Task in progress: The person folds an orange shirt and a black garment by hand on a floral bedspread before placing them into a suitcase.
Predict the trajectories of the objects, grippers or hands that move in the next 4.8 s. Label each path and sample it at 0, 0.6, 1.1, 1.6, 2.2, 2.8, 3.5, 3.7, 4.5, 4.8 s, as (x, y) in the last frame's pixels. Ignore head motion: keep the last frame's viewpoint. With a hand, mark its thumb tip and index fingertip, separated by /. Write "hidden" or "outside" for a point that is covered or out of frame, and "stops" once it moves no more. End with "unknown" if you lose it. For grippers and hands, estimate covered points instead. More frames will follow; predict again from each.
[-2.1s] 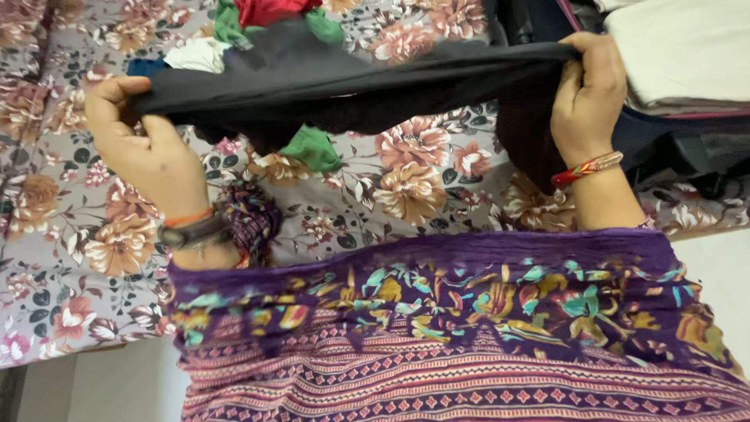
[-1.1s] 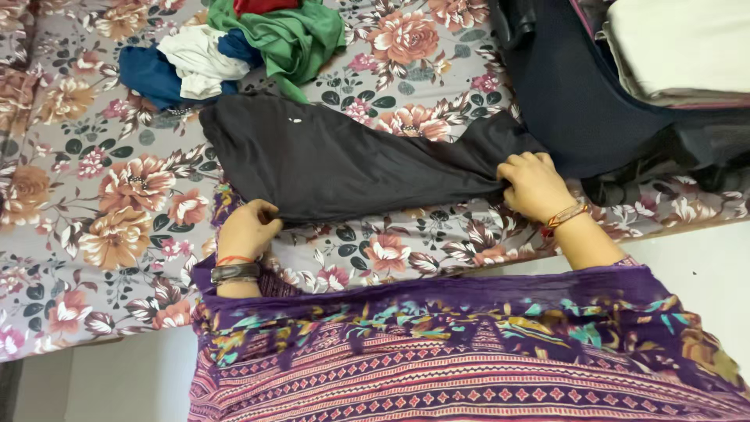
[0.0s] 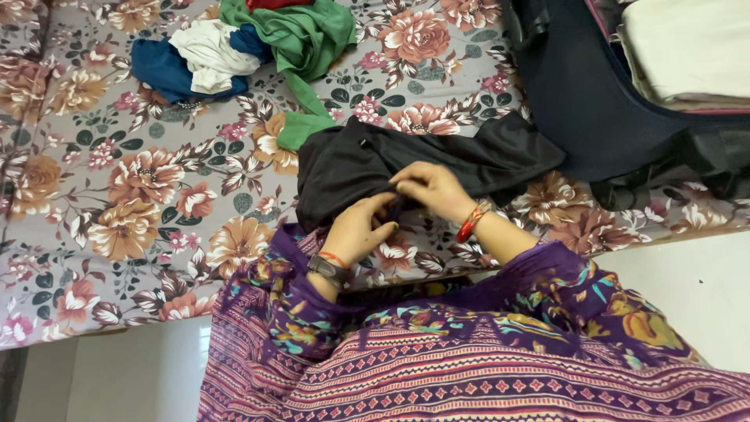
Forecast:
black pants: (404, 158) (393, 163) (412, 165) (429, 167) (421, 166) (426, 162) (394, 184) (409, 192) (415, 208) (408, 196)
left hand: (390, 228)/(386, 201) (353, 243)/(354, 238) (222, 210)/(213, 205) (403, 227)/(377, 192) (412, 179)/(396, 144) (316, 189)/(319, 162) (328, 165)/(329, 134) (344, 170)/(351, 135) (393, 203)/(397, 171) (354, 174)/(354, 148)
right hand: (402, 187)/(397, 183) (412, 158)/(408, 159) (431, 152)/(422, 143) (462, 152)/(446, 146) (416, 177)/(410, 137) (492, 129)/(502, 95) (430, 214)/(403, 195) (428, 202)/(400, 175) (418, 213)/(402, 202) (438, 197)/(418, 185)

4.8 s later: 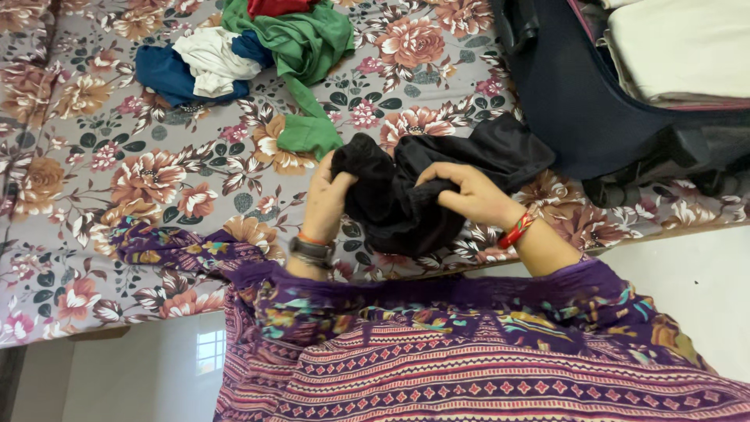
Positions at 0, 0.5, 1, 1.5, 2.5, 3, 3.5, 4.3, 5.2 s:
black pants: (410, 199) (410, 202) (354, 199) (326, 198) (312, 205) (304, 195) (304, 199) (305, 226) (335, 189)
left hand: (358, 177)/(357, 151) (383, 183)/(382, 164) (273, 210)/(256, 171) (170, 197)/(129, 171) (138, 206)/(88, 190) (132, 200)/(82, 185) (134, 205)/(83, 192) (132, 244)/(96, 204) (193, 191)/(175, 154)
right hand: (440, 200)/(420, 188) (415, 198)/(404, 181) (404, 230)/(396, 199) (423, 191)/(405, 173) (423, 202)/(411, 185) (449, 197)/(436, 173) (425, 159)/(421, 151) (398, 200)/(388, 194) (446, 134)/(443, 133)

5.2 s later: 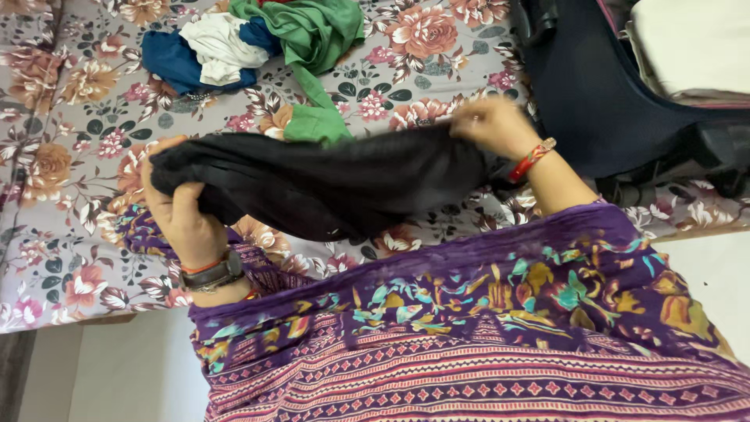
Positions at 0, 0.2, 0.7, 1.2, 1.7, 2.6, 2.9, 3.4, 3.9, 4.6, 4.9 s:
black pants: (340, 182) (324, 164) (327, 176) (332, 177) (331, 177) (358, 186) (362, 188) (402, 176) (408, 200) (405, 193) (398, 186)
left hand: (195, 182)/(177, 144) (176, 179)/(147, 139) (158, 181)/(127, 148) (168, 185)/(144, 151) (167, 197)/(140, 163) (216, 176)/(197, 148) (219, 175)/(197, 152) (234, 192)/(233, 174) (274, 180)/(272, 176) (284, 188)/(268, 184) (277, 185)/(263, 167)
right hand: (455, 126)/(451, 125) (481, 93)/(472, 81) (430, 155)/(428, 147) (425, 159)/(420, 153) (398, 150)/(391, 135) (439, 177)/(435, 167) (437, 207)/(435, 191) (557, 79)/(549, 78) (445, 161)/(439, 148) (454, 155)/(452, 139) (461, 130)/(461, 119)

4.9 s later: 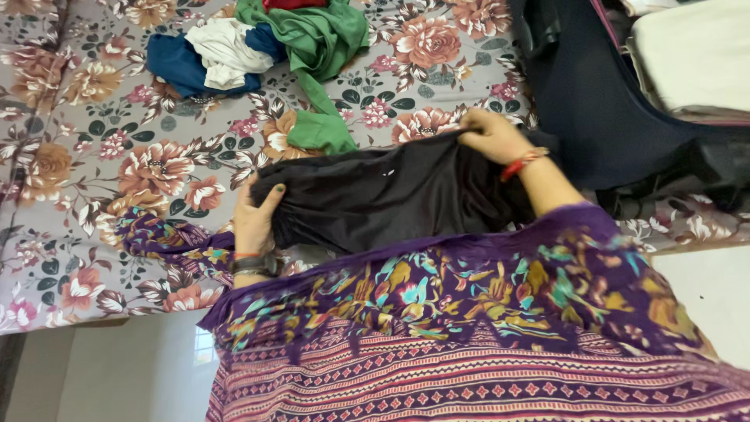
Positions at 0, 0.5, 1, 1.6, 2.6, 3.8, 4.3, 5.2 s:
black pants: (398, 193) (413, 188) (404, 202) (426, 196) (426, 184) (388, 196) (372, 195) (367, 179)
left hand: (279, 189)/(266, 171) (246, 185)/(237, 149) (289, 180)/(266, 160) (406, 161)/(393, 135) (386, 139)/(381, 136) (383, 247)/(380, 221) (347, 205)/(352, 190) (338, 194)/(337, 180)
right hand: (462, 140)/(462, 130) (550, 118)/(546, 109) (454, 147)/(449, 138) (509, 241)/(506, 241) (450, 218)/(437, 209) (500, 188)/(496, 176) (510, 154)/(504, 146) (467, 162)/(456, 161)

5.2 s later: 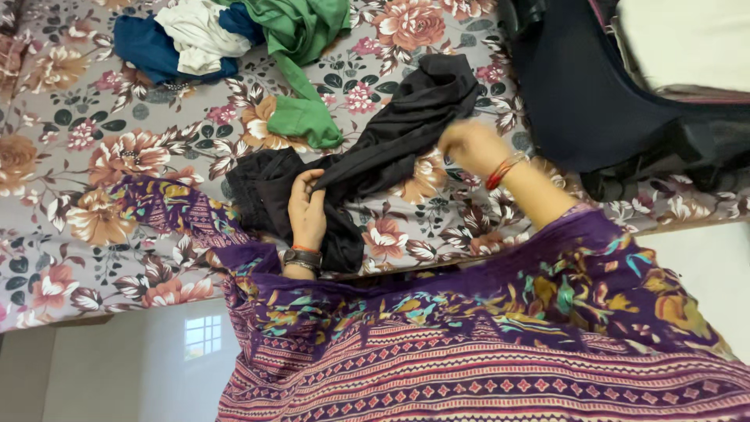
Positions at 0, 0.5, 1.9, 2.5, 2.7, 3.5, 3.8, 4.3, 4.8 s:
black pants: (352, 170) (352, 175) (360, 176) (365, 169) (362, 174) (365, 174) (367, 174) (367, 171) (362, 178)
left hand: (323, 186)/(321, 172) (323, 188)/(321, 174) (329, 193)/(329, 178) (329, 197)/(326, 183) (328, 197)/(326, 183) (330, 198)/(327, 185) (330, 198)/(327, 184) (360, 198)/(335, 186) (337, 194)/(337, 193)
right hand: (453, 149)/(442, 148) (441, 168)/(436, 147) (493, 125)/(486, 108) (531, 87)/(516, 80) (509, 130)/(498, 124) (494, 151)/(494, 140) (509, 134)/(535, 128) (494, 58)/(486, 64) (432, 37)/(430, 37)

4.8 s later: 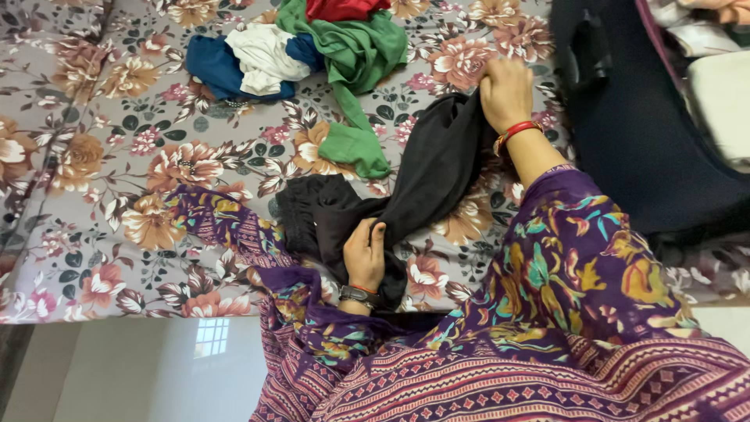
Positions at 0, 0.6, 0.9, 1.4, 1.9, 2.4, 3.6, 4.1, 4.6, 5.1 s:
black pants: (404, 209) (399, 210) (405, 206) (408, 177) (417, 155) (400, 185) (394, 177) (405, 187) (394, 190) (402, 202)
left hand: (380, 224)/(380, 221) (374, 225)/(375, 224) (382, 219)/(376, 213) (321, 172)/(316, 164) (290, 193)/(285, 190) (349, 213)/(333, 193) (405, 139)/(394, 125) (493, 147)/(480, 110) (436, 118)/(438, 110) (516, 193)/(522, 181)
right hand: (488, 78)/(486, 78) (430, 148)/(419, 138) (478, 132)/(472, 120) (535, 109)/(543, 100) (554, 169)/(554, 157) (535, 184)/(552, 170) (507, 157)/(532, 127) (587, 184)/(571, 159) (550, 226)/(547, 214) (551, 197)/(543, 187)

